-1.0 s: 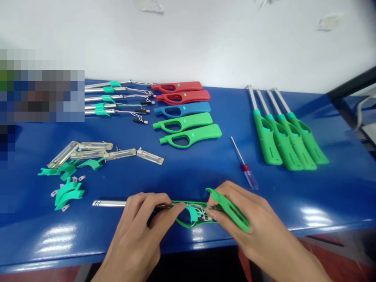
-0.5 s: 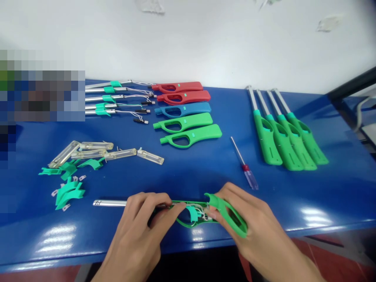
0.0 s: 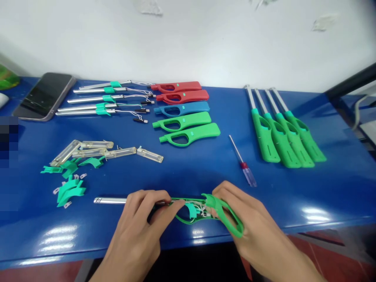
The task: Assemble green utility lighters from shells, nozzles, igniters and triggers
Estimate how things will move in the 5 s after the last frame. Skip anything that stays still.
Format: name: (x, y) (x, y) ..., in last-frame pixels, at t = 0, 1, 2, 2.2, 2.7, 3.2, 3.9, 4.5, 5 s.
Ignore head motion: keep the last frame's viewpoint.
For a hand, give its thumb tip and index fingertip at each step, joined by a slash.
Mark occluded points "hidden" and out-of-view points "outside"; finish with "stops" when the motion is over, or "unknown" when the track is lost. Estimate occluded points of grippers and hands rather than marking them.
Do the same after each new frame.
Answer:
green utility lighter with metal nozzle: (183, 206) (184, 206) (189, 207) (189, 207) (190, 207) (175, 205) (168, 206) stops
green lighter cover shell: (226, 215) (223, 212) (220, 214) (227, 214) (256, 209) (219, 213) (201, 214) stops
left hand: (147, 213)/(182, 203) (180, 215)/(183, 206) (185, 207)/(189, 210) (185, 209)/(188, 211) (184, 209)/(190, 197) (150, 206)/(163, 193) (147, 209)/(162, 197) (145, 209)/(169, 201) (141, 209)/(167, 200)
right hand: (218, 209)/(208, 212) (230, 220)/(217, 218) (222, 211)/(213, 216) (215, 209)/(211, 214) (246, 227)/(237, 184) (213, 233)/(208, 199) (187, 227)/(185, 200) (185, 225)/(181, 199) (205, 228)/(201, 196)

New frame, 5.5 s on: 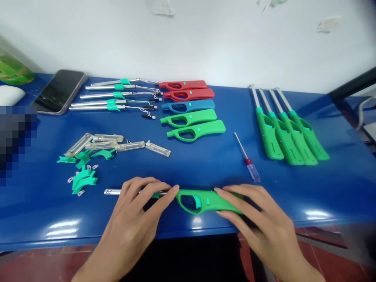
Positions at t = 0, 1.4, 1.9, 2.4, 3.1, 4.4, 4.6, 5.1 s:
green utility lighter with metal nozzle: (179, 197) (178, 199) (182, 204) (185, 206) (184, 205) (189, 207) (188, 208) (176, 204)
green lighter cover shell: (211, 201) (212, 204) (216, 213) (220, 218) (219, 217) (225, 224) (225, 229) hidden
left hand: (153, 199)/(178, 189) (155, 198)/(164, 191) (156, 208)/(180, 191) (158, 206)/(185, 195) (162, 198)/(187, 193) (163, 199)/(174, 208) (148, 213)/(170, 218) (157, 210)/(176, 194)
right hand: (225, 208)/(217, 191) (230, 209)/(217, 193) (217, 225)/(212, 200) (224, 226)/(209, 202) (222, 224)/(206, 199) (220, 231)/(208, 205) (229, 239)/(210, 208) (233, 205)/(208, 197)

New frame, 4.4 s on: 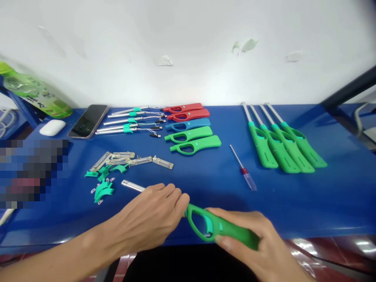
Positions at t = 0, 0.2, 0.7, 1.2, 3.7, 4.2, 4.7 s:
green utility lighter with metal nozzle: (190, 213) (189, 213) (178, 209) (176, 201) stops
screwdriver with red and clear handle: (243, 169) (243, 169) (243, 169) (243, 169) (297, 211) (296, 208) (302, 207)
left hand: (168, 206)/(177, 214) (155, 218)/(173, 223) (162, 214)/(178, 199) (126, 177)/(142, 165) (225, 203)/(235, 198) (223, 201)/(235, 196) (222, 203)/(235, 196)
right hand: (217, 234)/(206, 211) (223, 238)/(207, 212) (230, 211)/(206, 203) (252, 184)/(246, 175) outside/(296, 217) outside/(290, 222) (367, 216)/(309, 215)

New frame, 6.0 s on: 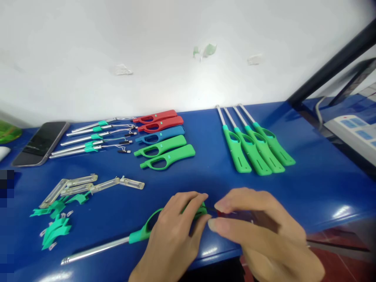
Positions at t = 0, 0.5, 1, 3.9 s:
screwdriver with red and clear handle: (223, 212) (208, 211) (214, 219) (211, 210)
left hand: (201, 209)/(209, 198) (202, 210)/(207, 203) (203, 212)/(207, 203) (199, 210)/(201, 202)
right hand: (233, 219)/(213, 223) (218, 222)/(197, 213) (227, 214)/(210, 226) (216, 211)/(206, 207)

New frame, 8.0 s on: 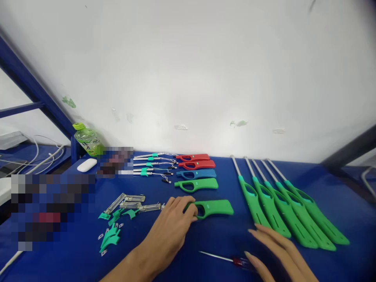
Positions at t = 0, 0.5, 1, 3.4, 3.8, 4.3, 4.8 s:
green lighter cover shell: (210, 208) (218, 239) (225, 235) (226, 217) stops
green lighter base shell: hidden (216, 249) (207, 250) (204, 276) stops
metal nozzle with teal collar and wires: (145, 174) (145, 174) (145, 174) hidden (160, 269) stops
left hand: (192, 215)/(196, 218) (195, 249)/(195, 231) (190, 255)/(182, 225) unknown

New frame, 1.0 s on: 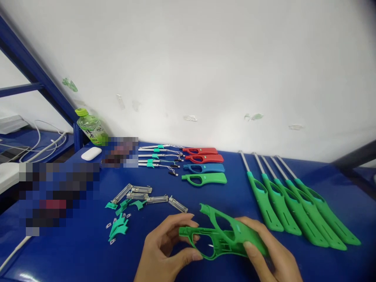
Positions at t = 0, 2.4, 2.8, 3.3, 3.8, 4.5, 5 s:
green lighter cover shell: (236, 230) (235, 212) stops
green lighter base shell: (219, 245) (215, 268) (214, 267) (214, 266) (213, 267) (213, 263) (216, 265)
metal nozzle with teal collar and wires: (150, 165) hidden (169, 260) (170, 259) (169, 258) (172, 256) (172, 256)
right hand: (245, 235)/(237, 218) (234, 280)/(225, 271) (234, 278)/(225, 269) (229, 278)/(223, 268) (230, 277)/(222, 269) (234, 273)/(223, 276) (238, 276)/(226, 276)

